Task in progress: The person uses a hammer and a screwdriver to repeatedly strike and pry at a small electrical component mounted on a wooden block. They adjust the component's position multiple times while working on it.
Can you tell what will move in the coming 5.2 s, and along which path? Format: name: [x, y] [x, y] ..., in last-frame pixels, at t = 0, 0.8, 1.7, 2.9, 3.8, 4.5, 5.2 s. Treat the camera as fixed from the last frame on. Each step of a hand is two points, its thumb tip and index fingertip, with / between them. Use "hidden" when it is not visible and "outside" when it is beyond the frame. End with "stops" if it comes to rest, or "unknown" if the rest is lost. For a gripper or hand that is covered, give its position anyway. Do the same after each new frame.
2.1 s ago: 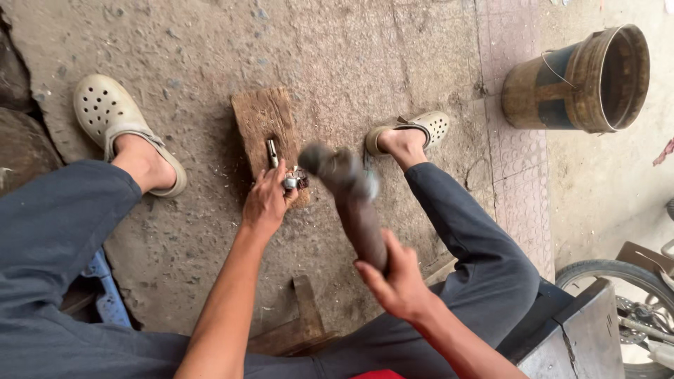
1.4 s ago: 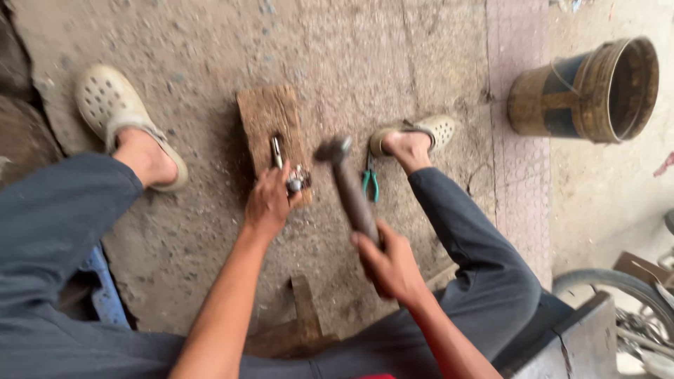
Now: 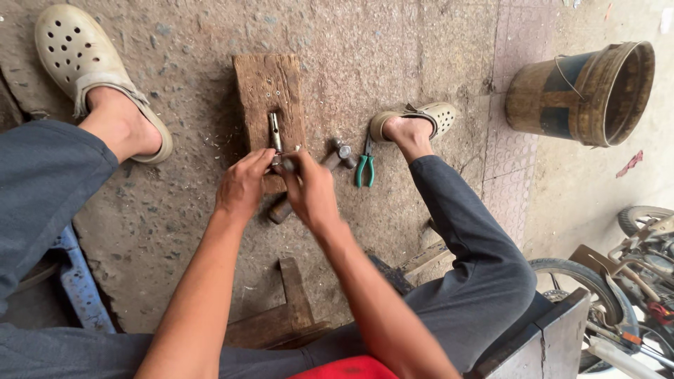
ball-peen hammer with wooden handle: [326, 166] [326, 166] [326, 166] [343, 173] [413, 227] [377, 214] [326, 191]
blue-handled flat screwdriver/chisel: [282, 165] [328, 197] [311, 166] [298, 170] [299, 165] [293, 151] [311, 152]
copper-wound motor stator with shaft: [279, 154] [286, 159] [285, 153] [302, 143] [295, 152] [306, 151] [280, 134]
left hand: [258, 164]/[270, 145] [261, 164]/[270, 145] [262, 162]/[270, 143] [287, 162]/[302, 138] [286, 176]/[300, 150] [300, 156]/[305, 144] [293, 161]/[300, 149]
right hand: [283, 166]/[286, 156] [329, 202]/[333, 192] [325, 180]/[320, 176] [328, 171]/[330, 186] [382, 249]/[368, 235] [370, 212]/[366, 230] [308, 158]/[305, 142]

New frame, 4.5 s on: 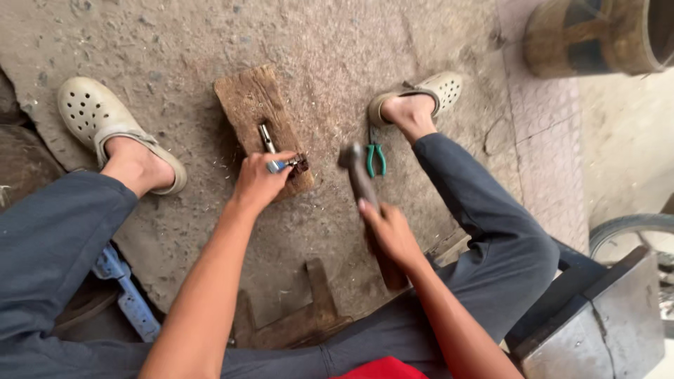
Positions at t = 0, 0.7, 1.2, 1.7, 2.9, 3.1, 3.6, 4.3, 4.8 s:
ball-peen hammer with wooden handle: [369, 208] [320, 191] stops
blue-handled flat screwdriver/chisel: [279, 165] [279, 166] [276, 143] [356, 163] [298, 169] [297, 160] [278, 166] [329, 198] [306, 192]
copper-wound motor stator with shaft: [292, 162] [263, 153] [280, 168] [283, 164] [289, 165] [290, 166] [285, 170] [287, 162] [288, 160]
left hand: [287, 169]/[289, 157] [281, 175]/[286, 162] [284, 185]/[277, 159] [272, 185]/[269, 155] [270, 176]/[280, 167] [272, 176]/[280, 167] [270, 173]/[278, 167] [265, 169]/[266, 156] [265, 163]/[265, 158]
right hand: [363, 207]/[367, 225] [279, 173]/[271, 158] [270, 129]/[274, 118] [373, 169]/[370, 156] [304, 169]/[300, 160] [295, 155]/[295, 153] [277, 140]/[275, 148] [338, 203]/[333, 189] [317, 201]/[311, 183]

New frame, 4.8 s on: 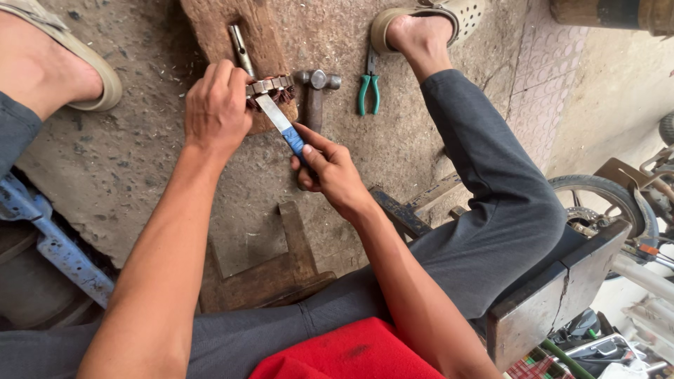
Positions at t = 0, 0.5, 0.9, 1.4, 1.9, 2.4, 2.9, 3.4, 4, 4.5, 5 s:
ball-peen hammer with wooden handle: [313, 116] [313, 116] [313, 116] [313, 116] [313, 116] [313, 136] [343, 124] [332, 194] [333, 190] [356, 175] [388, 167]
blue-handled flat screwdriver/chisel: [291, 137] [278, 122] [277, 115] [267, 116] [269, 123] [271, 130] [266, 126] hidden hidden [283, 105] [285, 105]
copper-wound motor stator with shaft: [269, 89] [265, 90] [265, 87] [262, 96] [249, 86] [284, 92] [286, 98] [277, 97] [256, 101] [268, 91] [266, 84]
left hand: [237, 89]/[238, 82] [243, 90]/[245, 84] [244, 84]/[245, 84] [261, 120]/[252, 83] [251, 111]/[254, 113] [256, 121]/[277, 77] [252, 130]/[277, 86] [256, 108]/[282, 76] [261, 124]/[286, 89] [271, 122]/[287, 94] [273, 120]/[286, 97]
right hand: [305, 150]/[298, 126] [281, 133]/[278, 115] [284, 114]/[279, 105] [279, 102]/[269, 114] [259, 103]/[268, 92] [297, 148]/[330, 145] [339, 138]/[343, 154] [353, 237]/[355, 237] [353, 225]/[366, 226] [363, 225]/[374, 223] [377, 219]/[372, 213]

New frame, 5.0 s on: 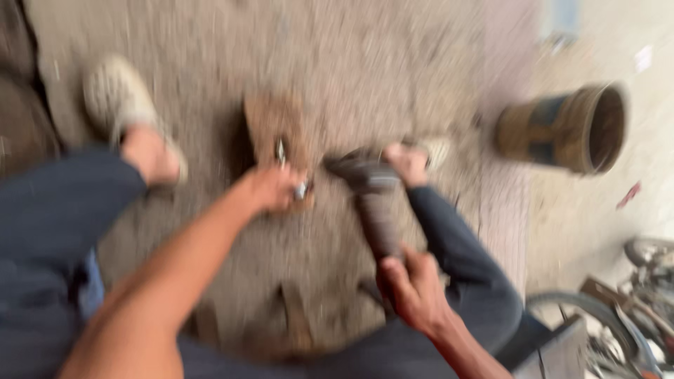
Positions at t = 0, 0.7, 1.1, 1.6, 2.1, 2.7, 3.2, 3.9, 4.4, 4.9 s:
ball-peen hammer with wooden handle: [379, 226] [346, 238] [344, 243] [362, 234] [363, 251] [413, 276] [410, 276] [412, 270] [408, 266] [365, 240]
blue-handled flat screwdriver/chisel: [300, 191] [296, 197] [291, 201] [297, 194] [290, 185] [278, 165] [262, 126] [272, 180] [271, 174] [276, 174]
copper-wound motor stator with shaft: [290, 174] [289, 180] [290, 186] [290, 180] [298, 185] [294, 176] [294, 176] [294, 176] [294, 176] [294, 168]
left hand: [289, 201]/[302, 185] [286, 193]/[300, 184] [282, 191]/[303, 168] [288, 205]/[296, 191] [293, 192]/[299, 175] [287, 175]/[270, 179] [275, 112]/[278, 119] [284, 175]/[272, 174] [275, 168]/[271, 164] [283, 165]/[278, 149]
right hand: [372, 259]/[368, 262] [358, 263]/[362, 269] [362, 261]/[367, 274] [357, 275]/[364, 281] [371, 280]/[365, 293] [420, 290]/[396, 301] [420, 286]/[394, 298] [429, 272]/[399, 286] [427, 268]/[398, 281] [385, 281]/[377, 274]

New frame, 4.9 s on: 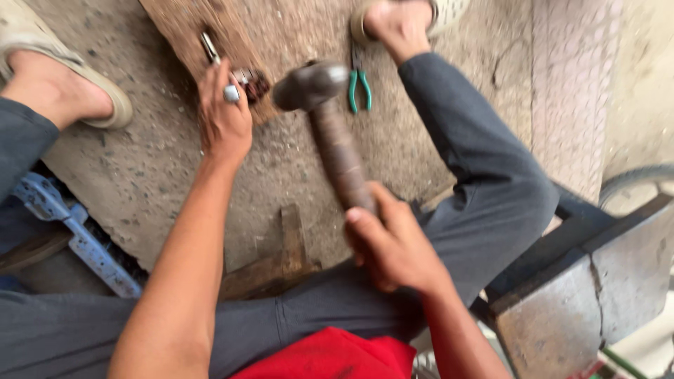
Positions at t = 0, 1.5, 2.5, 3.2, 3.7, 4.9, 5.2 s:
ball-peen hammer with wooden handle: [341, 163] [334, 144] [352, 147] [307, 99] stops
blue-handled flat screwdriver/chisel: [232, 94] [242, 80] [133, 76] [288, 156] [273, 109] [250, 105] [246, 105]
copper-wound motor stator with shaft: [246, 82] [246, 72] [237, 92] [237, 92] [237, 103] [228, 68] [253, 79]
left hand: [236, 81]/[225, 59] [241, 84]/[232, 66] [154, 65]/[180, 101] [262, 153]/[267, 152] [216, 112]/[205, 84] [252, 90]/[233, 58] [254, 94]/[236, 60]
right hand: [355, 217]/[353, 206] [286, 196]/[302, 178] [340, 176]/[350, 164] [297, 153]/[295, 147] [281, 120]/[281, 104] [211, 103]/[227, 39] [305, 80]/[331, 73]

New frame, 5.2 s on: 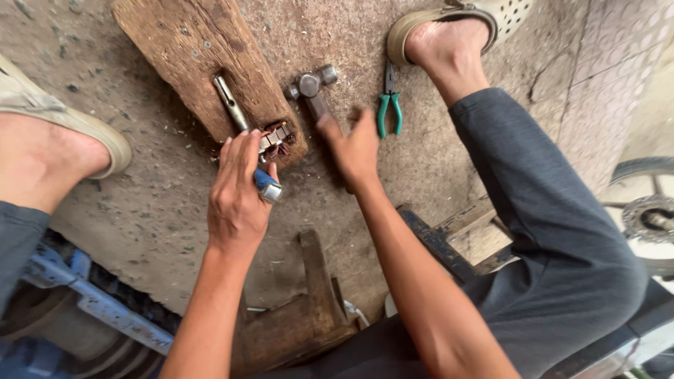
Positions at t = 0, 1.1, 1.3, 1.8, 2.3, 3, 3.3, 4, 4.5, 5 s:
ball-peen hammer with wooden handle: [327, 126] [335, 241] [361, 253] [412, 251] [334, 263] [389, 227] [390, 218] [386, 204] [387, 205] [378, 244]
blue-handled flat screwdriver/chisel: [265, 183] [259, 177] [269, 161] [262, 167] [265, 170] [234, 147] [180, 159] [256, 200] [241, 187] [249, 187]
copper-wound motor stator with shaft: [270, 140] [260, 156] [269, 142] [269, 153] [262, 149] [251, 143] [251, 143] [251, 143] [251, 143] [262, 142]
left hand: [273, 164]/[252, 133] [272, 176]/[252, 139] [271, 177]/[252, 141] [266, 168]/[247, 142] [261, 179]/[244, 150] [252, 159]/[228, 140] [203, 152]/[180, 138] [268, 196]/[263, 189] [255, 171]/[249, 164] [268, 165]/[260, 146]
right hand: [326, 121]/[353, 105] [344, 278]/[366, 258] [338, 292]/[357, 256] [402, 301]/[405, 281] [322, 301]/[337, 272] [383, 228]/[384, 239] [381, 209]/[380, 223] [378, 202]/[374, 215] [377, 204]/[374, 219] [372, 276]/[371, 244]

